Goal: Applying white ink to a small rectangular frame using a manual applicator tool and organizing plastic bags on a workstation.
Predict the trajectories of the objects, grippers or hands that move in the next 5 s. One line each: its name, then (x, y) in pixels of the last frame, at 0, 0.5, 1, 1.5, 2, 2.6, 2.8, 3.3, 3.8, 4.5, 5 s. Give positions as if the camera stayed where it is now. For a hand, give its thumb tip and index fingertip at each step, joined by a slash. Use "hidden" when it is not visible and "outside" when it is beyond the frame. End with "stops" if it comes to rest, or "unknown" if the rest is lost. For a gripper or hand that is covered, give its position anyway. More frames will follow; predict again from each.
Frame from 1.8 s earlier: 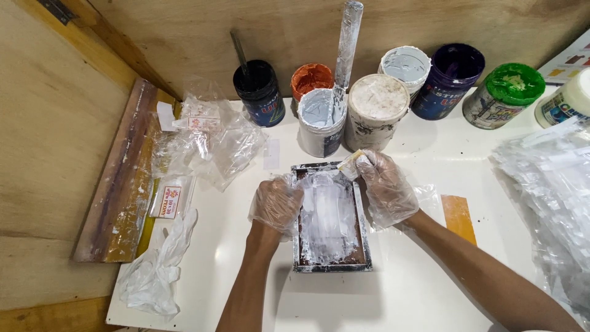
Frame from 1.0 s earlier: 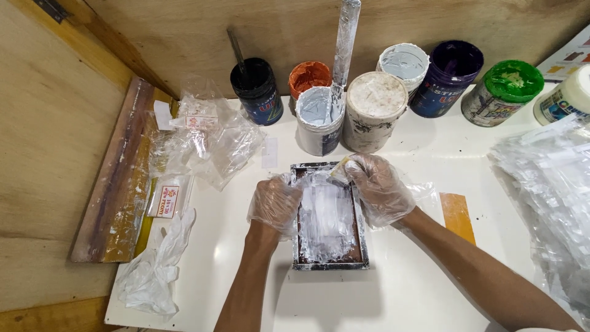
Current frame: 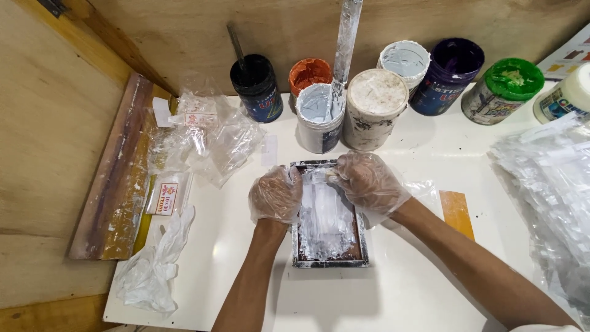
small rectangular screen-printing frame: (329, 214) (329, 215) (331, 212) (327, 210) (328, 213) (330, 212) (331, 211) (312, 206) (253, 188) (269, 198) (326, 208)
small ink squeegee: (334, 174) (325, 174) (321, 189) (329, 234) (349, 189) (373, 151) (373, 150) (374, 150) (385, 151) (367, 156) (366, 158)
left hand: (295, 171)/(286, 180) (300, 168)/(291, 174) (296, 180)/(291, 169) (293, 179)/(286, 169) (293, 205)/(291, 168) (304, 170)/(287, 175) (301, 173)/(290, 180) (281, 171)/(269, 176) (222, 164)/(214, 167) (237, 170)/(227, 179) (296, 171)/(286, 177)
right hand: (341, 180)/(346, 180) (332, 176)/(333, 177) (334, 181)/(329, 180) (348, 210)/(336, 210) (369, 226)/(351, 181) (376, 146)/(376, 149) (376, 146)/(377, 149) (380, 143)/(377, 144) (387, 140)/(377, 149) (370, 148)/(368, 149) (369, 148)/(366, 153)

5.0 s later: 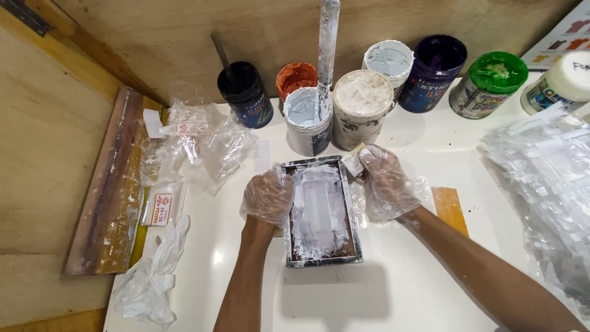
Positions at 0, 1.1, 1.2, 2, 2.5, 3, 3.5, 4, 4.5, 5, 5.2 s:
small rectangular screen-printing frame: (320, 212) (321, 211) (323, 211) (322, 209) (323, 209) (320, 209) (322, 212) (296, 204) (239, 196) (250, 197) (260, 208)
small ink squeegee: (355, 161) (314, 172) (311, 170) (336, 175) (308, 180) (323, 238) (356, 155) (353, 157) (354, 166) (347, 202) (346, 187)
left hand: (288, 176)/(278, 184) (290, 173)/(281, 181) (291, 174)/(282, 182) (291, 173)/(282, 182) (294, 175)/(284, 184) (292, 173)/(283, 185) (290, 174)/(282, 185) (264, 172)/(251, 189) (215, 170)/(210, 177) (222, 174)/(198, 186) (232, 176)/(222, 184)
right hand: (356, 151)/(354, 156) (315, 181)/(314, 181) (315, 177)/(314, 174) (337, 186)/(333, 184) (314, 185)/(310, 183) (324, 236)/(317, 236) (360, 148)/(357, 156) (356, 149)/(356, 160) (353, 152)/(350, 165) (346, 196)/(353, 211) (351, 177)/(348, 195)

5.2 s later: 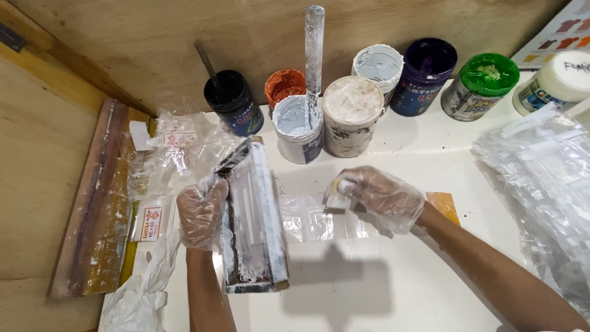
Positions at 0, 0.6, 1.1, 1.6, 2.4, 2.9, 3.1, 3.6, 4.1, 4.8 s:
small rectangular screen-printing frame: (252, 217) (282, 225) (311, 232) (292, 224) (238, 217) (255, 220) (306, 235) (356, 215) stops
small ink squeegee: (336, 195) (369, 194) (375, 174) (388, 199) (324, 208) (320, 184) (377, 151) (378, 157) (370, 170) (358, 172)
left hand: (221, 185)/(212, 193) (246, 188)/(236, 205) (275, 193)/(266, 206) (256, 194)/(248, 205) (217, 190)/(209, 198) (225, 192)/(219, 202) (277, 195)/(269, 205) (319, 172)/(309, 179) (325, 180)/(315, 188) (331, 188)/(320, 195)
right hand: (341, 184)/(338, 203) (359, 182)/(355, 185) (379, 163)/(374, 178) (392, 191)/(382, 186) (324, 197)/(315, 198) (310, 173)/(303, 168) (375, 136)/(369, 134) (381, 169)/(387, 148) (381, 160)/(383, 153) (362, 169)/(364, 167)

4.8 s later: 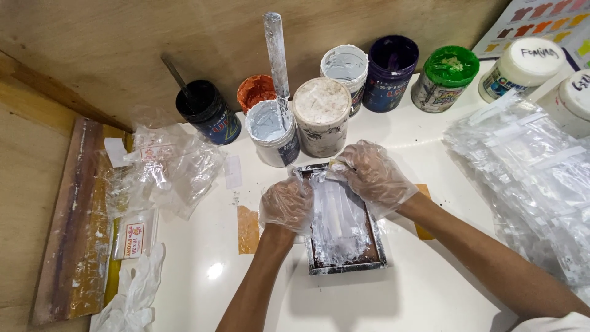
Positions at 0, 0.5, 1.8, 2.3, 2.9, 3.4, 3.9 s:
small ink squeegee: (337, 172) (334, 185) (355, 208) (346, 234) (330, 203) (343, 240) (380, 155)
left hand: (313, 189)/(303, 197) (307, 184)/(300, 186) (302, 180)/(297, 181) (307, 181)/(303, 188) (303, 194)/(296, 180) (303, 180)/(296, 182) (305, 177)/(296, 185)
right hand: (341, 168)/(343, 166) (345, 188)/(346, 192) (355, 207)/(361, 217) (339, 233)/(347, 236) (342, 208)/(345, 210) (346, 241)/(350, 247) (388, 145)/(385, 153)

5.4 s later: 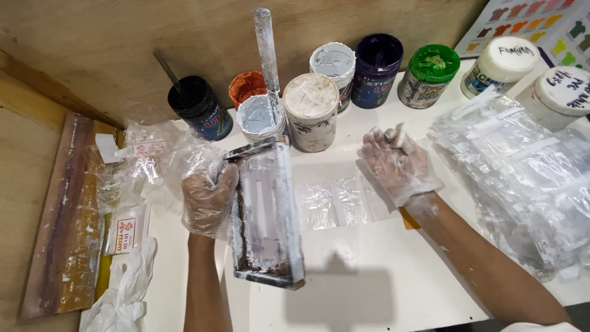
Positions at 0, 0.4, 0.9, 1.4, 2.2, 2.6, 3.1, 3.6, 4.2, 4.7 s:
small rectangular screen-printing frame: (264, 212) (226, 208) (228, 202) (252, 211) (364, 198) (361, 202) stops
small ink squeegee: (396, 136) (360, 156) (280, 225) (326, 162) (403, 129) (382, 140) (366, 150) (352, 159) (349, 163) (333, 176)
left hand: (225, 173)/(217, 178) (198, 174)/(178, 187) (201, 177)/(191, 188) (217, 170)/(211, 176) (326, 184)/(321, 170) (327, 171)/(319, 180) (324, 171)/(318, 179) (325, 168)/(319, 181) (328, 173)/(320, 180) (322, 180)/(313, 176)
right hand: (400, 136)/(393, 137) (394, 160)/(368, 161) (289, 203)/(277, 203) (315, 164)/(314, 169) (413, 115)/(400, 127) (391, 134)/(388, 146) (369, 138)/(366, 147) (357, 164)/(358, 168) (354, 164)/(354, 163) (336, 182)/(340, 178)

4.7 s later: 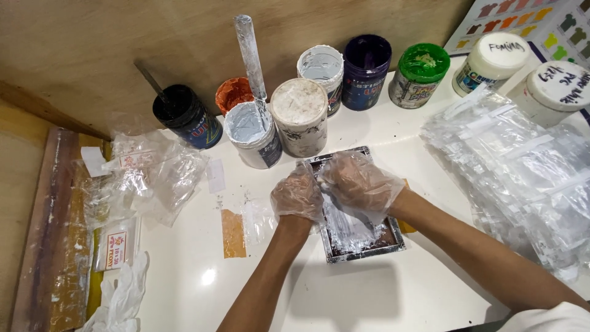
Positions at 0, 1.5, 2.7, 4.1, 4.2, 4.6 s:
small ink squeegee: (325, 179) (359, 207) (338, 179) (350, 152) stops
left hand: (315, 183)/(306, 179) (315, 171)/(308, 175) (314, 180)/(312, 184) (303, 175)/(303, 182) (299, 178)/(299, 184) (292, 207)/(277, 187)
right hand: (329, 184)/(333, 180) (358, 203)/(365, 210) (340, 178)/(345, 191) (355, 154)/(352, 144) (354, 149)/(353, 140) (366, 161)/(375, 158)

